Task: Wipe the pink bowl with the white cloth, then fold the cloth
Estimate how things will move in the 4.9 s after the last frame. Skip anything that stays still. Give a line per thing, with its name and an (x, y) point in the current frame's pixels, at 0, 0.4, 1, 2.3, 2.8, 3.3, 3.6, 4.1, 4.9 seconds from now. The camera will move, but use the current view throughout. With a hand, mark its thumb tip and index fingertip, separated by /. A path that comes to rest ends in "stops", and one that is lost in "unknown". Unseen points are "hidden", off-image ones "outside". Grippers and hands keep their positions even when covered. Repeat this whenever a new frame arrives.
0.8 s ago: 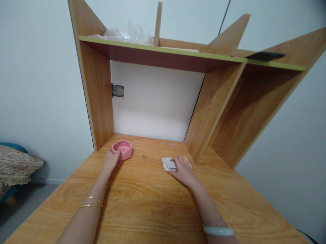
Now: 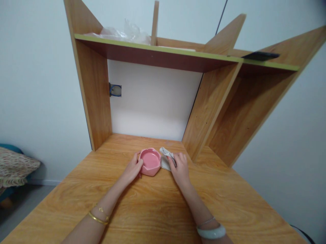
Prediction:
pink bowl: (150, 161) (152, 166) (156, 166) (158, 169) (158, 169) (158, 169) (158, 168) (159, 161) (158, 167)
white cloth: (167, 159) (160, 160) (165, 166) (167, 162) (167, 162) (167, 161) (168, 162) (169, 165) (169, 161)
left hand: (142, 160)/(142, 153) (147, 164)/(149, 154) (151, 170)/(154, 153) (154, 174)/(156, 155) (151, 173)/(156, 155) (154, 174)/(157, 155) (156, 172)/(155, 153) (159, 173)/(149, 150) (156, 173)/(156, 154)
right hand: (169, 158)/(168, 158) (157, 164)/(156, 162) (163, 165)/(171, 153) (164, 161)/(174, 148) (165, 164)/(170, 148) (164, 162)/(170, 148) (166, 163)/(172, 151) (169, 162)/(175, 151) (165, 162)/(171, 147)

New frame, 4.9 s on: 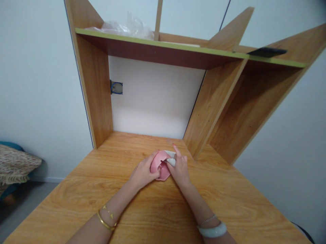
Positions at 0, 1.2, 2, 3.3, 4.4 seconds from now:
pink bowl: (160, 165) (160, 159) (160, 163) (158, 158) (156, 162)
left hand: (158, 171)/(158, 151) (160, 169)/(153, 149) (158, 172)/(156, 150) (159, 168)/(152, 147) (154, 165)/(153, 150)

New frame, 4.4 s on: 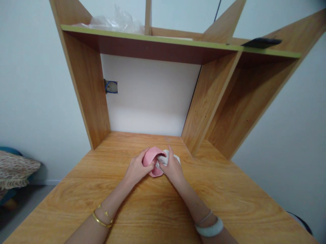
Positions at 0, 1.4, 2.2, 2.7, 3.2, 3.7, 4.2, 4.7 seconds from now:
pink bowl: (154, 161) (159, 155) (157, 164) (155, 160) (159, 155) (157, 160) (155, 160) (154, 161)
white cloth: (166, 159) (167, 164) (167, 159) (164, 164) (166, 167) (166, 163) stops
left hand: (152, 163)/(150, 149) (162, 170)/(151, 148) (157, 171)/(153, 151) (154, 163)/(148, 146) (161, 170)/(153, 150) (159, 171)/(152, 151) (157, 170)/(152, 151) (153, 169)/(151, 151)
right hand: (161, 161)/(168, 146) (168, 155)/(173, 145) (165, 157)/(170, 144) (164, 158)/(169, 147) (166, 155)/(166, 148) (167, 157)/(175, 144) (158, 164)/(169, 147) (162, 160)/(170, 145)

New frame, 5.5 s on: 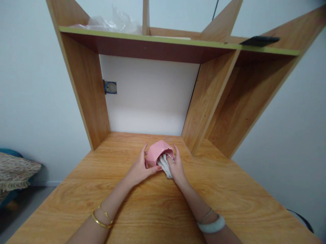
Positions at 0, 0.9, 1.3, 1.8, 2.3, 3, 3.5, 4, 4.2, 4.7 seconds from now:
pink bowl: hidden (160, 160) (147, 153) (141, 151) (146, 149) (163, 151) (179, 151) stops
white cloth: (165, 165) (170, 159) (165, 159) (166, 165) (153, 182) stops
right hand: (168, 156)/(173, 145) (168, 155)/(175, 141) (163, 156)/(170, 144) (179, 150)/(175, 154) (163, 155)/(162, 155) (174, 150)/(170, 149) (186, 149)/(186, 151) (186, 151)/(183, 153) (185, 151)/(185, 147) (151, 167)/(152, 172)

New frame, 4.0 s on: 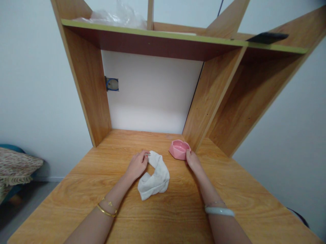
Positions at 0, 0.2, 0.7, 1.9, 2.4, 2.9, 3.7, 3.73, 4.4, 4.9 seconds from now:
white cloth: (155, 177) (155, 177) (155, 178) (155, 163) (153, 178) (151, 182) (152, 176) stops
left hand: (147, 157)/(150, 155) (146, 158)/(148, 154) (146, 157)/(143, 155) (140, 159)/(139, 160) (120, 174)/(117, 177) (114, 189)/(117, 182) (120, 179)/(124, 178) (120, 180)/(124, 179) (121, 183)/(123, 182) (121, 192)/(126, 184)
right hand: (188, 149)/(184, 151) (186, 148)/(187, 145) (153, 164)/(155, 169) (165, 180)/(163, 179) (182, 173)/(182, 173) (189, 187)/(187, 181) (182, 169)/(181, 167) (182, 170)/(181, 169) (182, 174)/(182, 169) (180, 176)/(181, 169)

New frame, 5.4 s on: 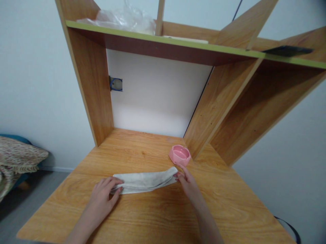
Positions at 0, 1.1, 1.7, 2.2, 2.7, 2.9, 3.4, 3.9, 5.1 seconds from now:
white cloth: (147, 181) (147, 184) (145, 183) (157, 187) (130, 184) (144, 184) (139, 186) (145, 186) (182, 173)
left hand: (120, 189)/(123, 187) (121, 194)/(126, 189) (141, 203)/(149, 192) (154, 211)/(160, 196) (146, 219)/(153, 216) (135, 219)/(143, 218) (125, 185)/(129, 180) (128, 187)/(130, 181) (143, 192)/(144, 178)
right hand: (177, 174)/(174, 165) (185, 184)/(182, 176) (177, 184)/(180, 192) (189, 182)/(194, 189) (129, 177)/(130, 175) (121, 183)/(121, 180) (150, 190)/(143, 185) (163, 187)/(162, 177) (149, 190)/(150, 178)

